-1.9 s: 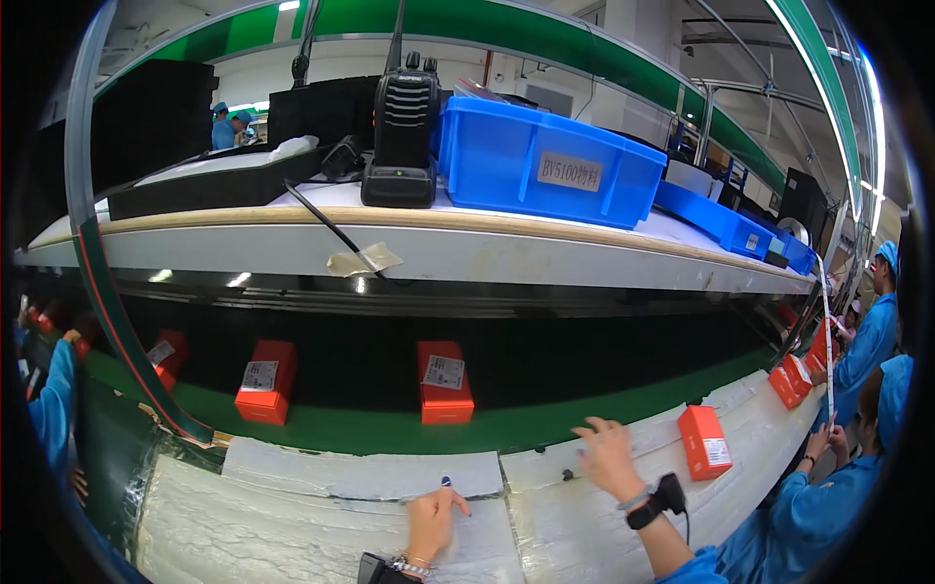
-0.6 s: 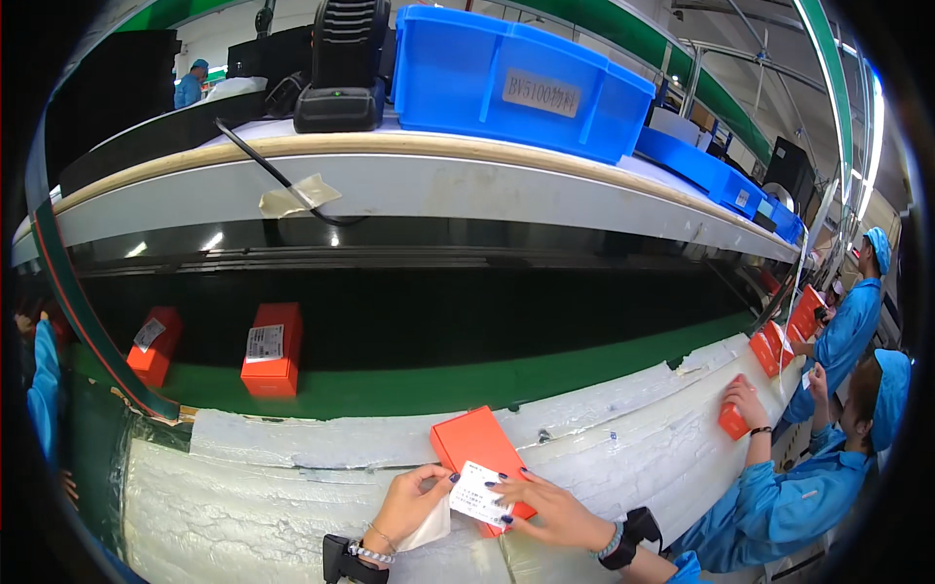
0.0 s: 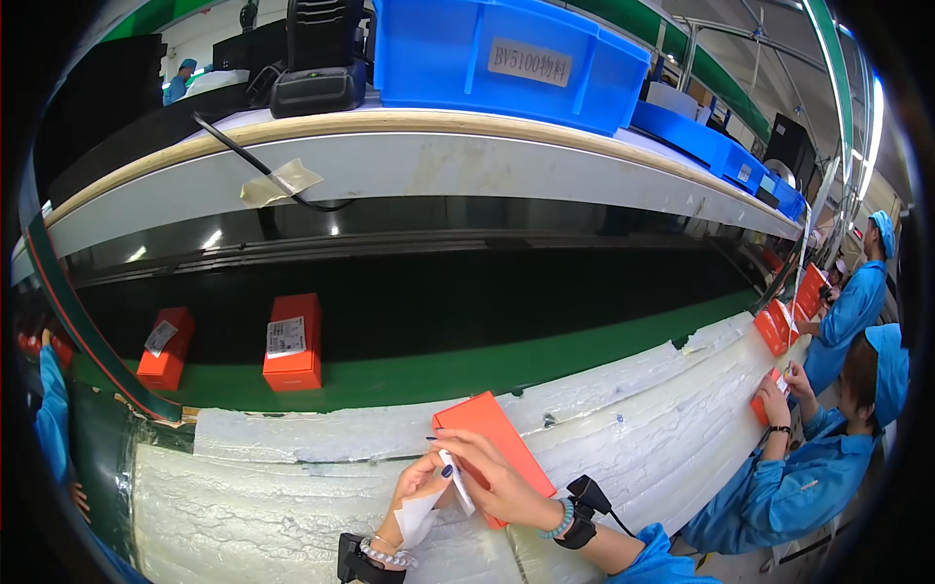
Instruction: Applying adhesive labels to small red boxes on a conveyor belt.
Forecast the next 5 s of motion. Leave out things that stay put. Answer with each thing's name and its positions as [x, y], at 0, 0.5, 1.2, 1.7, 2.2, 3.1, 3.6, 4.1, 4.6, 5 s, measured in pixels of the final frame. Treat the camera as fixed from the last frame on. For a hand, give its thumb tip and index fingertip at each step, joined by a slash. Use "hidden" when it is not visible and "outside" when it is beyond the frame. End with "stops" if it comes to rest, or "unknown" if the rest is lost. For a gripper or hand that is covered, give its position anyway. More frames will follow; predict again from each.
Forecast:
small red box: [492, 454] [492, 454] [486, 455] [487, 453] [495, 455] [766, 393] stops
small red box: [294, 343] [294, 343] [294, 343] [294, 343] [294, 343] [432, 326] [478, 455] stops
white printed label: [457, 482] [525, 445] [508, 484] [509, 485] [601, 458] [727, 395] [727, 395] hidden hidden hidden
white printed label: [285, 336] [285, 336] [285, 336] [285, 336] [285, 336] [429, 326] [485, 484] [487, 500] [520, 455] [505, 476]
bunch of white backing papers: [416, 517] [415, 511] [442, 547] [445, 546] [394, 519] [420, 505] [423, 506] [425, 526] [411, 489] [425, 535]
left hand: [448, 466]/[454, 462] [426, 457]/[436, 456] [493, 512]/[486, 518] [495, 513]/[488, 517] [414, 461]/[415, 491] [415, 446]/[433, 474] [427, 457]/[434, 459] [455, 479]/[461, 474] [398, 442]/[409, 454] [469, 491]/[466, 498]
right hand: [465, 474]/[436, 444] [523, 448]/[529, 428] [509, 469]/[482, 440] [511, 469]/[485, 442] [489, 482]/[475, 463] [422, 369]/[443, 338] [492, 516]/[497, 476] [489, 486]/[461, 460] [530, 472]/[517, 439] [505, 466]/[471, 431]

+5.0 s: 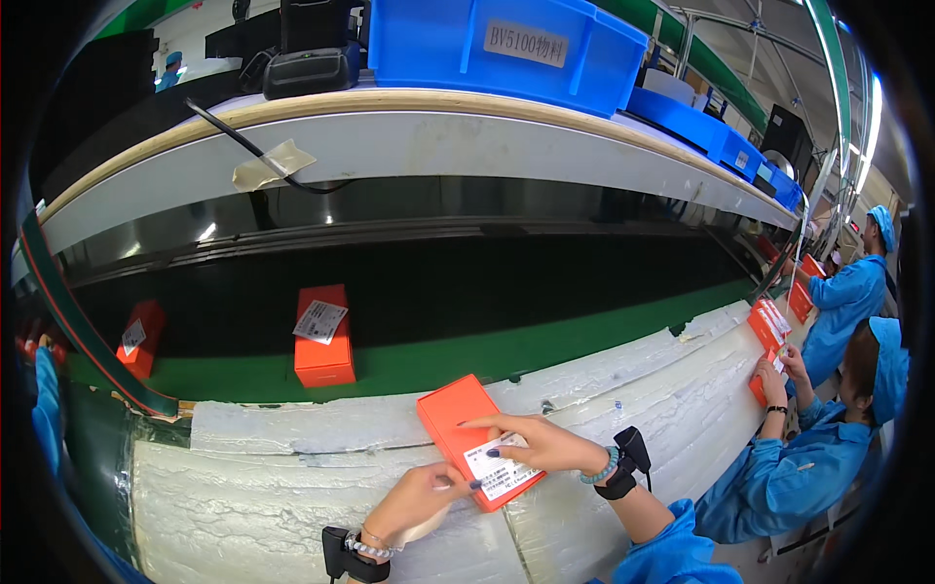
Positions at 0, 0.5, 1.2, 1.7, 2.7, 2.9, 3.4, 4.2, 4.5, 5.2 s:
small red box: [478, 439] [474, 440] [468, 439] [561, 416] [694, 370] stops
small red box: [324, 336] [324, 336] [324, 336] [324, 336] [421, 353] [427, 348] [440, 390] [476, 444] stops
white printed label: [500, 466] [496, 467] [481, 478] [583, 447] [713, 380] [713, 380] [713, 380] hidden hidden hidden
white printed label: [320, 321] [320, 321] [320, 321] [320, 321] [320, 321] [442, 351] [460, 396] [514, 502] [483, 509] [539, 448]
bunch of white backing papers: [422, 526] [436, 528] [437, 524] [407, 485] [406, 478] [408, 482] [418, 484] [442, 510] [443, 519] [420, 491]
left hand: [466, 480]/[462, 487] [481, 503]/[477, 503] [476, 494]/[475, 501] [389, 429]/[395, 456] [376, 417]/[398, 447] [382, 420]/[402, 450] [397, 427]/[410, 447] [444, 446]/[455, 455] [440, 452]/[454, 453] [400, 437]/[410, 451]
right hand: [501, 454]/[467, 419] [501, 458]/[465, 427] [490, 476]/[461, 451] [538, 435]/[532, 422] [462, 384]/[462, 369] [454, 379]/[468, 346] [444, 424]/[459, 379] [511, 454]/[501, 459] [473, 456]/[450, 435] [542, 435]/[527, 397]

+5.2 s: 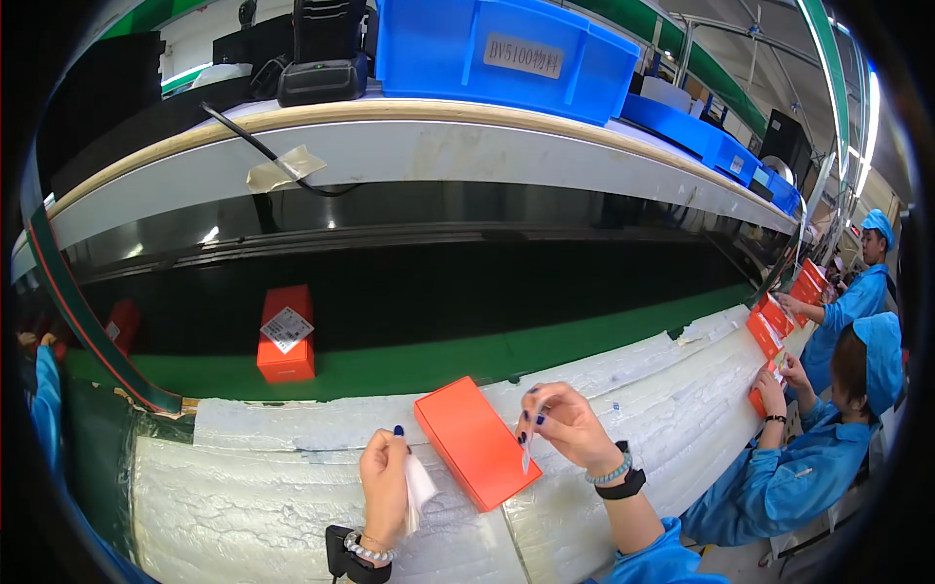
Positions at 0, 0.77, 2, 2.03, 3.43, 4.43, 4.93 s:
small red box: [476, 442] [462, 441] [457, 439] [458, 439] [757, 392] stops
small red box: [286, 334] [286, 334] [286, 334] [286, 334] [436, 404] [457, 440] [457, 440]
white printed label: [529, 435] [484, 467] hidden hidden [710, 387] hidden hidden
white printed label: [286, 328] [286, 328] [286, 328] [286, 328] [438, 412] [403, 468] [485, 462]
bunch of white backing papers: [418, 489] [429, 536] [407, 525] [402, 523] [401, 486] [394, 509] [413, 523]
left hand: [398, 436]/[408, 449] [469, 499]/[467, 499] [447, 488]/[442, 488] [440, 485]/[435, 485] [396, 433]/[404, 440] [390, 435]/[402, 425] [448, 472]/[450, 481]
right hand: [536, 434]/[522, 396] [493, 457]/[457, 431] [458, 471]/[434, 446] [450, 471]/[425, 447] [440, 458]/[452, 401] [447, 466]/[425, 441] [492, 449]/[455, 413]

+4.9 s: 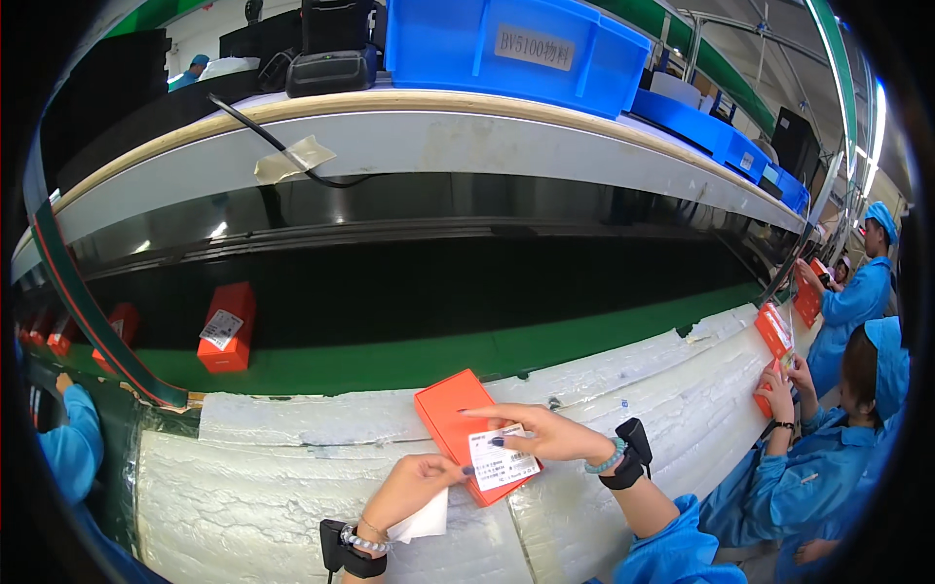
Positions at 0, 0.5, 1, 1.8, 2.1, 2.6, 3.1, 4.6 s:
small red box: [472, 434] [472, 434] [471, 436] [485, 442] [655, 377] [682, 373] stops
small red box: [228, 327] [228, 327] [228, 327] [228, 327] [228, 327] [290, 323] [333, 388] [427, 435]
white printed label: [501, 456] [495, 463] [492, 465] [524, 456] [669, 390] [702, 383] [702, 383] hidden
white printed label: [221, 328] [221, 328] [221, 328] [221, 328] [221, 328] [281, 330] [302, 399] [284, 473]
bunch of white backing papers: [422, 518] [430, 526] [432, 527] [376, 477] [392, 472] [390, 481] [373, 476] [365, 509]
left hand: [459, 467]/[461, 476] [475, 490]/[473, 494] [475, 493]/[476, 494] [358, 423]/[364, 434] [377, 415]/[388, 432] [380, 424]/[386, 438] [347, 419]/[360, 434] [370, 432]/[386, 419]
right hand: [505, 443]/[468, 407] [493, 449]/[463, 423] [494, 449]/[465, 426] [465, 445]/[449, 431] [589, 371]/[579, 358] [304, 362]/[322, 321] [380, 425]/[392, 368] [401, 436]/[365, 413]

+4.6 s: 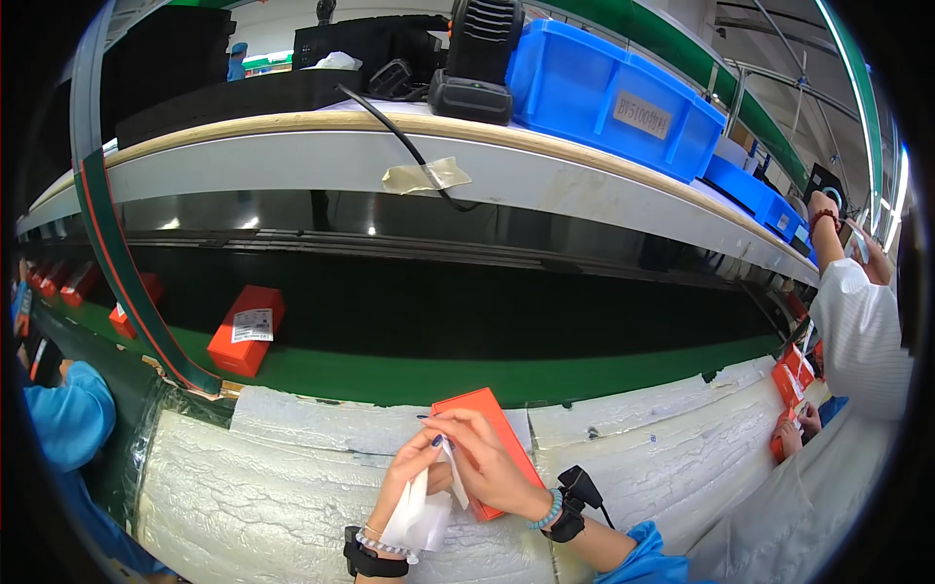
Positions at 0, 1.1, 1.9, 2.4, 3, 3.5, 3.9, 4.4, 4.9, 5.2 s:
small red box: [488, 448] [482, 448] [476, 446] [652, 427] [745, 440] stops
small red box: [245, 330] [245, 330] [245, 330] [245, 330] [360, 344] [397, 390] [430, 452] stops
white printed label: [454, 472] [501, 475] [482, 482] [645, 456] [738, 419] [738, 419] [738, 419] hidden hidden hidden
white printed label: [253, 324] [253, 324] [253, 324] [253, 324] [372, 338] [399, 375] [443, 471] [398, 484] [465, 426] [458, 481]
bunch of white backing papers: [418, 515] [436, 532] [395, 506] [418, 479] [402, 472] [388, 470] [390, 510] [378, 508] [356, 500] [369, 533]
left hand: [434, 442]/[451, 430] [480, 497]/[472, 502] [416, 440]/[425, 461] [389, 420]/[397, 440] [355, 418]/[379, 446] [353, 413]/[372, 424] [408, 467]/[402, 467] [401, 442]/[413, 448] [361, 427]/[368, 432] [420, 500]/[422, 502]
right hand: [461, 448]/[431, 423] [504, 463]/[477, 432] [487, 467]/[476, 446] [629, 430]/[625, 418] [336, 366]/[377, 333] [395, 411]/[419, 358] [436, 519]/[442, 467] [412, 457]/[389, 421] [473, 425]/[464, 384] [455, 471]/[418, 436]

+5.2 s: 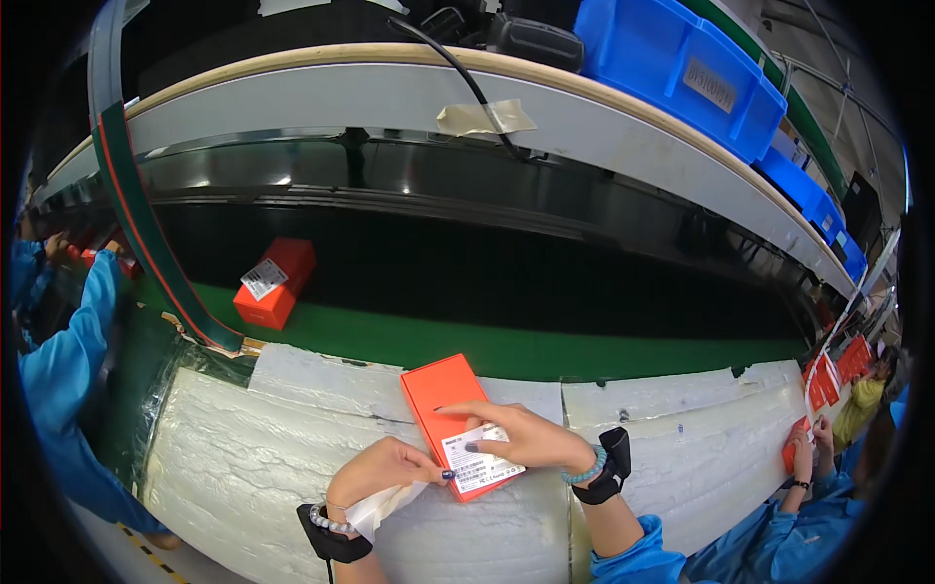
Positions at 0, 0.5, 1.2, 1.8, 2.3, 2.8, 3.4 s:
small red box: [459, 423] [462, 425] [461, 425] [463, 424] [466, 416] [721, 392] [721, 392]
white printed label: [481, 457] [483, 450] [481, 460] [478, 460] [630, 439] [732, 405] [732, 405]
bunch of white backing papers: [383, 507] [392, 513] [395, 515] [399, 514] [355, 491] [407, 446] [411, 431]
left hand: [440, 475]/[442, 476] [452, 487]/[444, 487] [454, 489]/[447, 490] [455, 488]/[447, 491] [404, 455]/[405, 456] [388, 374]/[406, 396] [406, 376]/[414, 394]
right hand: [481, 447]/[445, 407] [478, 441]/[451, 405] [476, 448]/[448, 414] [472, 447]/[447, 417] [443, 451]/[435, 432] [633, 409]/[639, 385] [573, 430]/[570, 407]

